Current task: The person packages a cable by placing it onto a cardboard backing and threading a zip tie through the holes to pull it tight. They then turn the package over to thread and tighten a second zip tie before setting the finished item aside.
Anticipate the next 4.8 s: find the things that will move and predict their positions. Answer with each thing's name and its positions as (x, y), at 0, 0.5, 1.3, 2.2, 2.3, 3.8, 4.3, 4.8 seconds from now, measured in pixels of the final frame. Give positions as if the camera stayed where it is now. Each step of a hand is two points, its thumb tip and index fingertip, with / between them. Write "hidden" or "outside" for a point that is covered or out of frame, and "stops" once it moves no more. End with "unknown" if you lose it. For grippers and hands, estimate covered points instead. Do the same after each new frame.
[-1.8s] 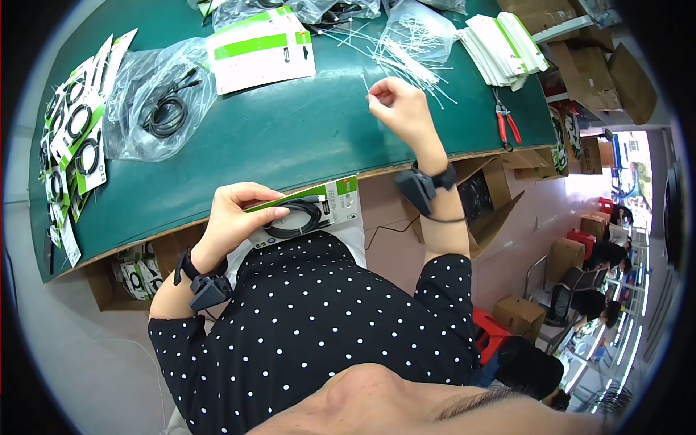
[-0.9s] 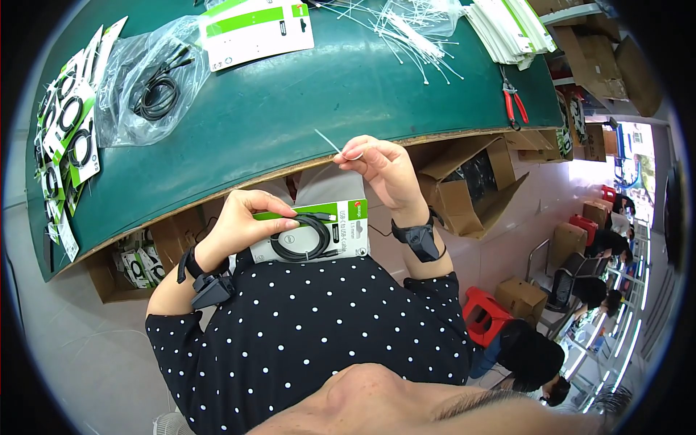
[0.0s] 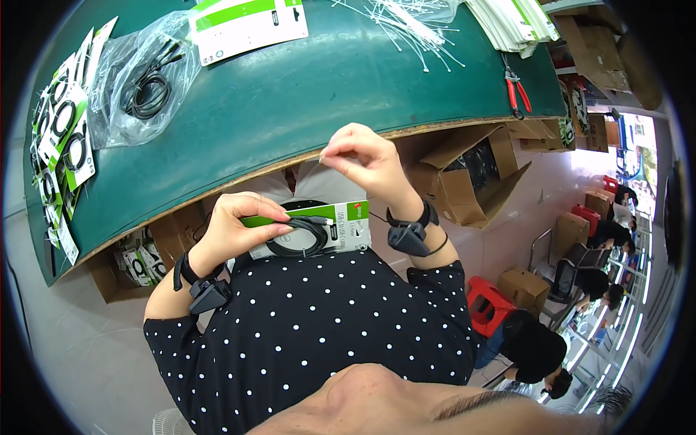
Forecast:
green and white card with coiled black cable: (309, 229) (311, 236) (313, 235) (316, 236) (316, 236) (314, 235) (314, 221) (308, 201)
white zip tie: (322, 161) (308, 204) (304, 213) (305, 222) (305, 222) (310, 216) (302, 196) (295, 175)
left hand: (284, 233)/(283, 220) (285, 242)/(285, 231) (286, 243)/(286, 231) (287, 244)/(289, 233) (287, 245)/(289, 233) (281, 261)/(289, 252) (287, 225)/(287, 213) (278, 191)/(279, 181)
right hand: (329, 162)/(326, 152) (319, 192)/(312, 190) (315, 203)/(310, 200) (314, 218)/(309, 216) (314, 218)/(309, 216) (318, 213)/(315, 210) (306, 208)/(306, 202) (336, 178)/(313, 179)

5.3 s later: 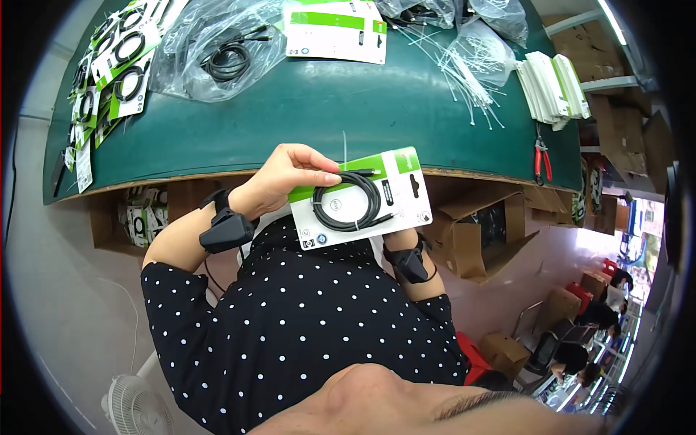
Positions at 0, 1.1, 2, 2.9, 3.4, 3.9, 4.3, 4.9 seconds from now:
green and white card with coiled black cable: (359, 199) (346, 163) (341, 156) (329, 208) (332, 210) stops
white zip tie: (345, 161) (332, 168) (321, 167) (329, 170) (329, 173) (334, 181) stops
left hand: (330, 179)/(334, 170) (318, 180)/(327, 176) (312, 168)/(320, 155) (318, 183)/(319, 174) (320, 185)/(321, 176) (325, 189)/(327, 181) (328, 189)/(332, 184) (328, 187)/(333, 181)
right hand: (389, 170)/(366, 162) (342, 193)/(336, 192) (334, 199)/(335, 194) (343, 184)/(339, 182) (338, 185)/(339, 181) (342, 195)/(345, 192) stops

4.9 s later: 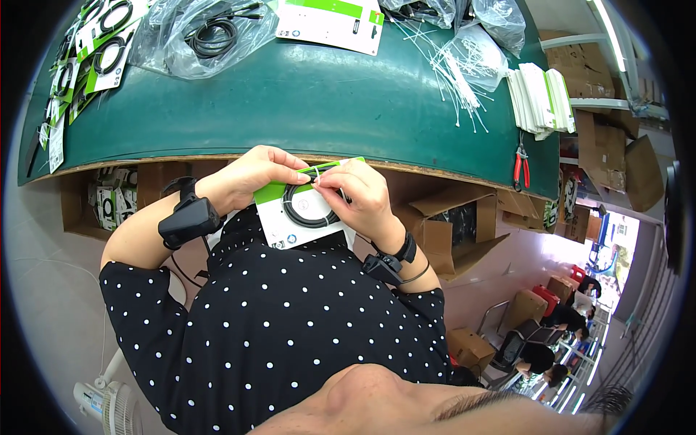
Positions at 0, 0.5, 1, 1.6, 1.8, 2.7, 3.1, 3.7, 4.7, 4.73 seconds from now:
green and white card with coiled black cable: (312, 203) (314, 206) (315, 205) (318, 203) (319, 203) (324, 203) (323, 204) (322, 205) (326, 197) (326, 195)
white zip tie: (316, 172) (319, 175) (323, 171) (327, 172) (330, 172) (332, 174) (330, 175) (329, 180) (331, 165) (331, 163)
right hand: (320, 186)/(327, 184) (324, 188)/(328, 186) (328, 186)/(331, 183) (335, 179)/(343, 175) (338, 180)/(347, 177) (339, 187)/(344, 186) (335, 190)/(342, 190) (334, 194)/(339, 194) (336, 181)/(337, 177) (336, 178)/(337, 175)

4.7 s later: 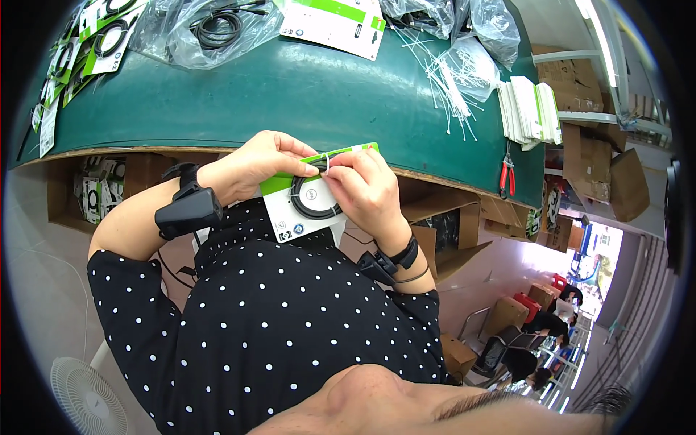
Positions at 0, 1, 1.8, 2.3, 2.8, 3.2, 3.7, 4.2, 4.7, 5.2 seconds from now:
green and white card with coiled black cable: (321, 194) (335, 117) (313, 126) (314, 129) (318, 120) (319, 94) (324, 91) (332, 97) (333, 156) (332, 167)
white zip tie: (327, 162) (313, 173) (290, 179) (285, 179) (304, 156) (306, 129) (301, 125) (325, 114) (349, 121) (342, 128)
left hand: (314, 173)/(318, 162) (291, 143)/(304, 138) (271, 162)/(284, 152) (274, 156)/(287, 152) (279, 143)/(292, 141) (280, 116)/(288, 108) (291, 103)/(299, 89) (301, 103)/(309, 83) (324, 134)/(327, 120) (325, 143)/(330, 132)
right hand: (331, 177)/(333, 174) (315, 152)/(308, 139) (297, 188)/(285, 196) (294, 184)/(282, 183) (333, 150)/(333, 141) (342, 132)/(334, 123) (310, 149)/(313, 135) (344, 138)/(348, 131) (350, 146)/(354, 140) (347, 148)/(353, 145)

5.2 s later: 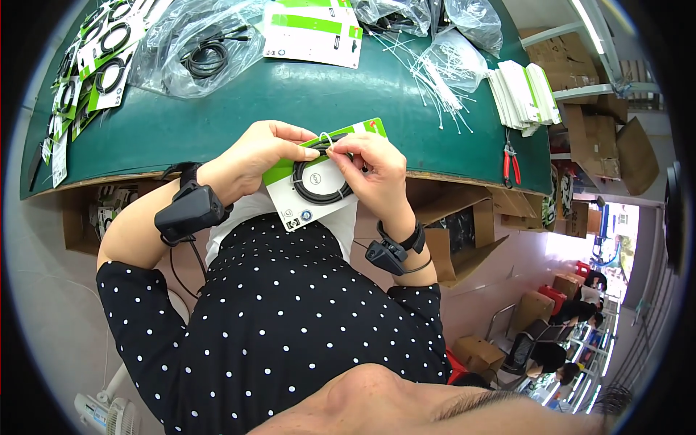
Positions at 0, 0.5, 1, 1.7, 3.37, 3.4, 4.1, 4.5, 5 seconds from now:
green and white card with coiled black cable: (324, 174) (324, 175) (324, 177) (325, 180) (304, 115) (301, 110) (299, 117) (295, 130) (296, 124)
white zip tie: (326, 136) (325, 137) (324, 144) (317, 159) (279, 100) (277, 97) (277, 121) hidden hidden
left hand: (313, 152)/(319, 142) (315, 155)/(320, 143) (318, 156)/(321, 144) (309, 168)/(314, 150) (279, 114)/(281, 100) (278, 112)/(280, 98) (290, 123)/(282, 104) (288, 126)/(280, 112) (287, 122)/(276, 107)
right hand: (334, 154)/(338, 151) (334, 154)/(335, 150) (334, 159)/(334, 154) (376, 161)/(379, 153) (373, 102)/(368, 105) (362, 106)/(361, 108) (314, 113)/(319, 94) (301, 121)/(297, 109) (305, 159)/(306, 147)

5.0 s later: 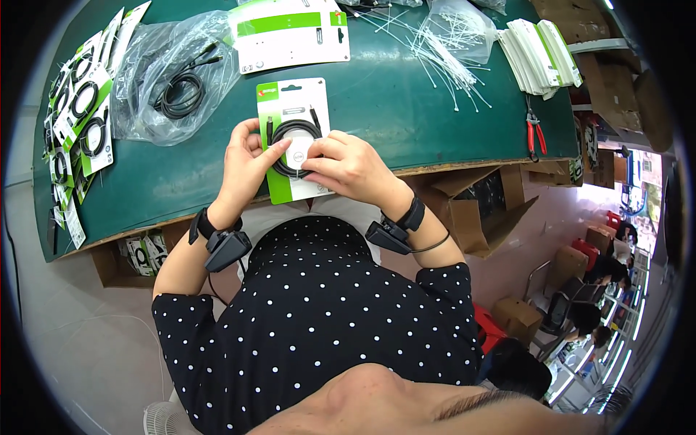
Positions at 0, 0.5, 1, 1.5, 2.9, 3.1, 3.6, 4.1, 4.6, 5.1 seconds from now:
green and white card with coiled black cable: (296, 141) (295, 146) (294, 145) (295, 147) (294, 141) (281, 130) (288, 138) (294, 144) (285, 158) (291, 229)
white zip tie: hidden hidden hidden hidden (270, 146) (258, 140) (262, 160) (268, 169) (260, 180) (273, 186)
white zip tie: hidden hidden hidden hidden hidden hidden hidden (417, 61) (402, 84) (407, 112)
left hand: (285, 141)/(271, 125) (298, 184)/(290, 168) (297, 182)/(290, 168) (295, 183)/(292, 171) (284, 170)/(267, 150) (269, 155)/(260, 142) (288, 181)/(292, 159) (290, 186)/(295, 165) (286, 200)/(290, 178) (299, 233)/(305, 217)
right hand: (313, 178)/(311, 166) (316, 177)/(315, 167) (300, 137)/(298, 127) (299, 135)/(294, 127) (314, 172)/(310, 162) (308, 173)/(302, 161) (321, 171)/(320, 163) (428, 75)/(432, 72) (401, 100)/(400, 99) (398, 128)/(392, 126)

